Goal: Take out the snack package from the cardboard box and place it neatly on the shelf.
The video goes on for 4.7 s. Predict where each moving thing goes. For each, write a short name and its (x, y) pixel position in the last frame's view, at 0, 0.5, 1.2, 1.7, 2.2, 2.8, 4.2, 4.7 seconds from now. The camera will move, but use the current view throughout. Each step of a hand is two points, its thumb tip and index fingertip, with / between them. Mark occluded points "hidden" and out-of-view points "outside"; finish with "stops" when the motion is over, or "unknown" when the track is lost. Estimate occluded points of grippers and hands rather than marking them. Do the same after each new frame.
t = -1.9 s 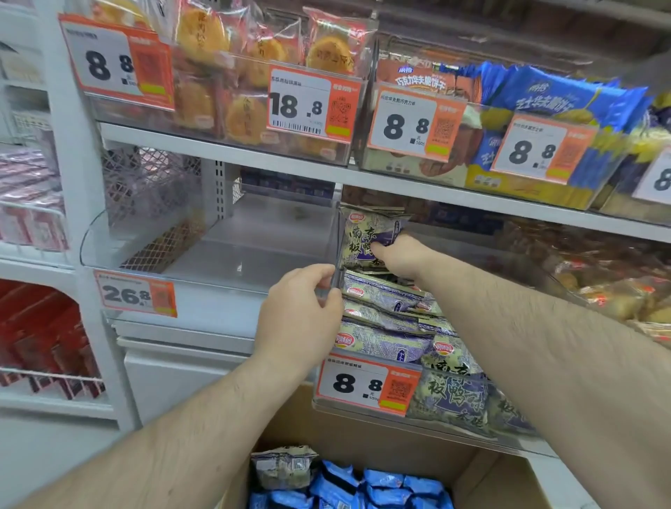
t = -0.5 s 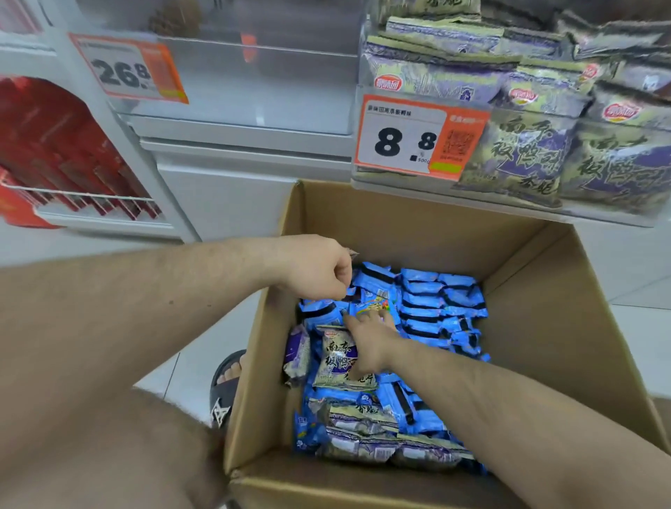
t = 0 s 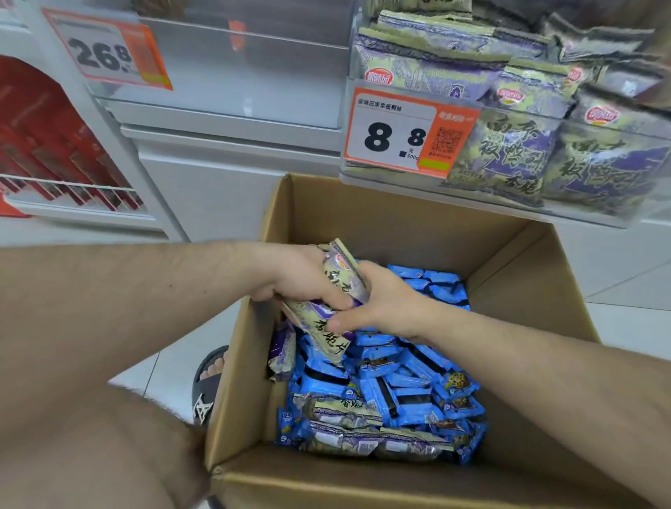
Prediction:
purple and green snack bag: (327, 304) (321, 293) (339, 268) (357, 240) hidden hidden hidden hidden
purple and green snack bag: (341, 411) (334, 410) (427, 271) (413, 271) (440, 280) (622, 32) outside outside
left hand: (347, 312)/(349, 305) (337, 305)/(332, 281) (346, 274)/(355, 262) (419, 260)/(410, 250) (439, 292)/(418, 230) outside outside (392, 292)/(403, 292)
right hand: (326, 324)/(332, 290) (353, 418)/(344, 383) (472, 304)/(452, 256) (436, 315)/(428, 257) (437, 293)/(489, 184) (606, 86)/(546, 60) outside (424, 244)/(430, 250)

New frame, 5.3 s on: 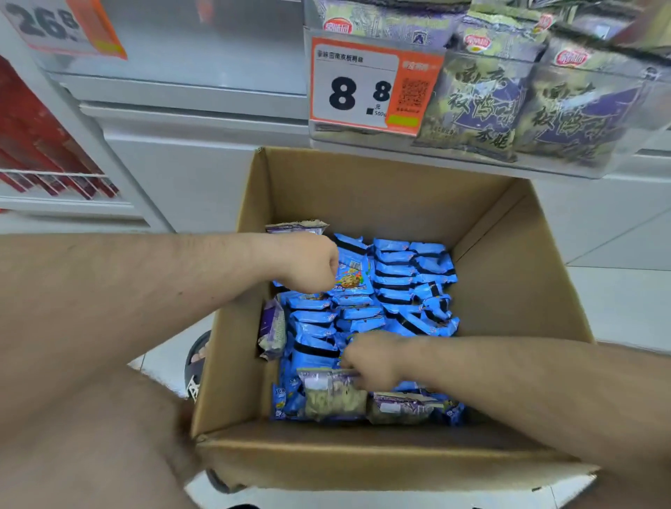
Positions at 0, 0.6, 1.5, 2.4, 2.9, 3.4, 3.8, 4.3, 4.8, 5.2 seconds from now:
purple and green snack bag: (333, 392) (359, 235) (313, 242) (392, 204) (508, 87) outside outside outside outside outside
purple and green snack bag: (404, 407) (404, 407) (394, 279) (402, 136) (531, 3) hidden outside outside hidden hidden
left hand: (322, 276)/(322, 284) (362, 263)/(345, 219) (322, 253)/(316, 225) (391, 241)/(378, 182) (441, 194)/(489, 63) (539, 16)/outside (449, 78)/(434, 72) (426, 92)/(433, 69) (426, 95)/(432, 74) (426, 72)/(443, 54)
right hand: (358, 376)/(365, 372) (399, 313)/(401, 264) (420, 279)/(430, 278) (378, 264)/(412, 240) (442, 209)/(458, 15) outside outside outside outside outside

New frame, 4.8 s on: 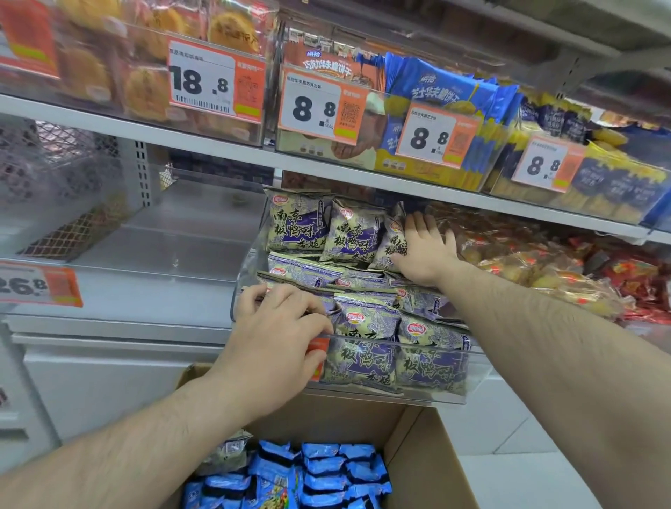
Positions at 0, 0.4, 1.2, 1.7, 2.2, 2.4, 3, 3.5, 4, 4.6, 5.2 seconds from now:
purple and green snack bag: (394, 244) (398, 243) (423, 247) stops
purple and green snack bag: outside outside outside outside outside outside outside (174, 457) (203, 495) (267, 459) (282, 243)
purple and green snack bag: (225, 453) (225, 453) (225, 453) (225, 453) (225, 453) (225, 453) (241, 445) (239, 472) outside (343, 418) (404, 247)
left hand: (323, 357)/(327, 341) (318, 349)/(333, 329) (226, 472)/(240, 461) (210, 461)/(231, 454) (243, 484)/(235, 475) (275, 470)/(263, 479) outside/(227, 496) (194, 464)/(200, 438) outside/(245, 466) (253, 481)/(301, 404) (297, 266)/(295, 229)
right hand: (393, 252)/(409, 215) (393, 254)/(424, 202) (266, 480)/(272, 490) outside outside (332, 488)/(347, 474) (247, 447)/(247, 460) (263, 477)/(275, 474) (375, 497)/(388, 481) (353, 437)/(337, 374) (409, 258)/(416, 235)

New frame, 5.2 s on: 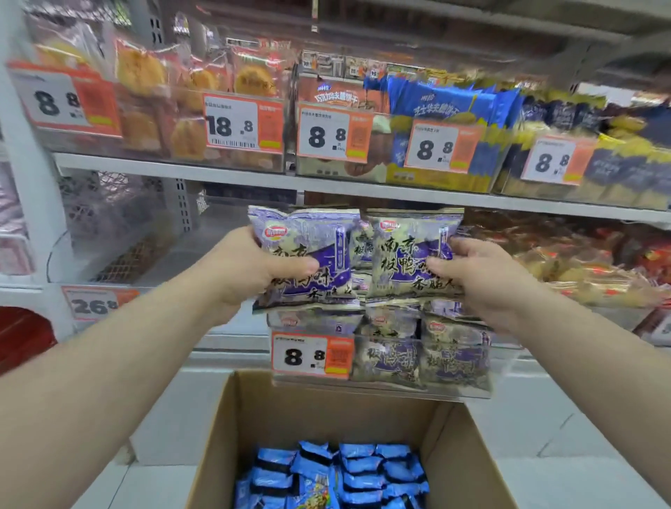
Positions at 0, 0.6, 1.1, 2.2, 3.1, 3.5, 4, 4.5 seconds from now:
purple and green snack bag: (305, 258) (330, 242) (335, 239) (333, 238) (343, 252) stops
purple and green snack bag: (413, 253) (387, 251) (380, 246) (384, 250) (380, 231) stops
clear plastic bin with 8.8 price tag: (383, 336) (383, 336) (383, 336) (383, 336) (383, 336) (383, 336) (386, 322) (385, 290)
left hand: (319, 276)/(316, 244) (320, 246)/(294, 201) (348, 252)/(327, 215) (380, 275)/(381, 225) (360, 346)/(356, 298) (366, 347)/(363, 291) (299, 381)/(300, 347) (326, 300)/(323, 281)
right hand: (420, 262)/(428, 240) (389, 254)/(409, 251) (389, 256)/(411, 225) (385, 248)/(407, 213) (396, 360)/(407, 314) (407, 365)/(414, 328) (418, 386)/(444, 360) (409, 312)/(432, 291)

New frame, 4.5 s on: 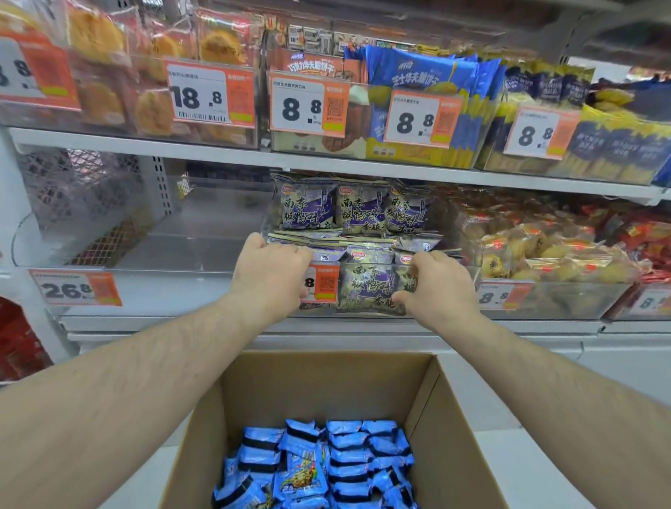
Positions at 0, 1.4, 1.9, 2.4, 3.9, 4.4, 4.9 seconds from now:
clear plastic bin with 26.8 price tag: (142, 252) (142, 252) (142, 252) (142, 252) (142, 252) (154, 262) (147, 283)
left hand: (306, 279)/(302, 260) (313, 303)/(319, 277) (206, 304)/(190, 260) (295, 297)/(293, 255) (211, 295)/(188, 260) (192, 268)/(194, 272) (186, 321)/(176, 312)
right hand: (390, 289)/(414, 268) (399, 296)/(414, 276) (269, 290)/(263, 264) (368, 305)/(390, 270) (219, 306)/(224, 256) (240, 281)/(247, 275) (225, 313)/(238, 302)

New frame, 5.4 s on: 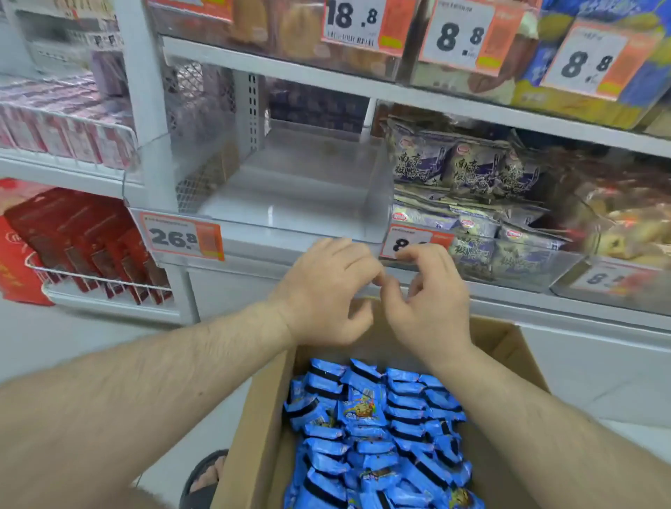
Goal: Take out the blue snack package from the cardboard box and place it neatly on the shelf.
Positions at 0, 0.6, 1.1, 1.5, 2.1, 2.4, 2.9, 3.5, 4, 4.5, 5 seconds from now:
small blue cookie packet: (361, 409) (363, 399) (358, 370) (349, 365) (365, 352) (363, 362) (340, 309) (329, 265) (274, 182) (251, 186) (233, 179)
small blue cookie packet: hidden hidden hidden hidden (375, 493) (364, 496) (407, 307) (347, 286) (243, 166) (231, 163) (225, 161)
left hand: (366, 303)/(373, 280) (343, 397)/(344, 392) (364, 367)/(344, 353) (352, 377)/(339, 350) (360, 362)/(367, 338) (357, 373)/(365, 347) (323, 334)/(342, 293) (342, 281)/(334, 254) (278, 177)/(244, 144) (263, 210)/(225, 230) (263, 209)/(227, 229)
right hand: (392, 278)/(398, 258) (346, 408)/(373, 416) (367, 367)/(360, 366) (347, 440)/(368, 430) (393, 454)/(391, 438) outside/(371, 476) (401, 315)/(410, 294) (328, 278)/(328, 243) (279, 199)/(280, 187) (248, 192)/(258, 184) (242, 178)/(259, 160)

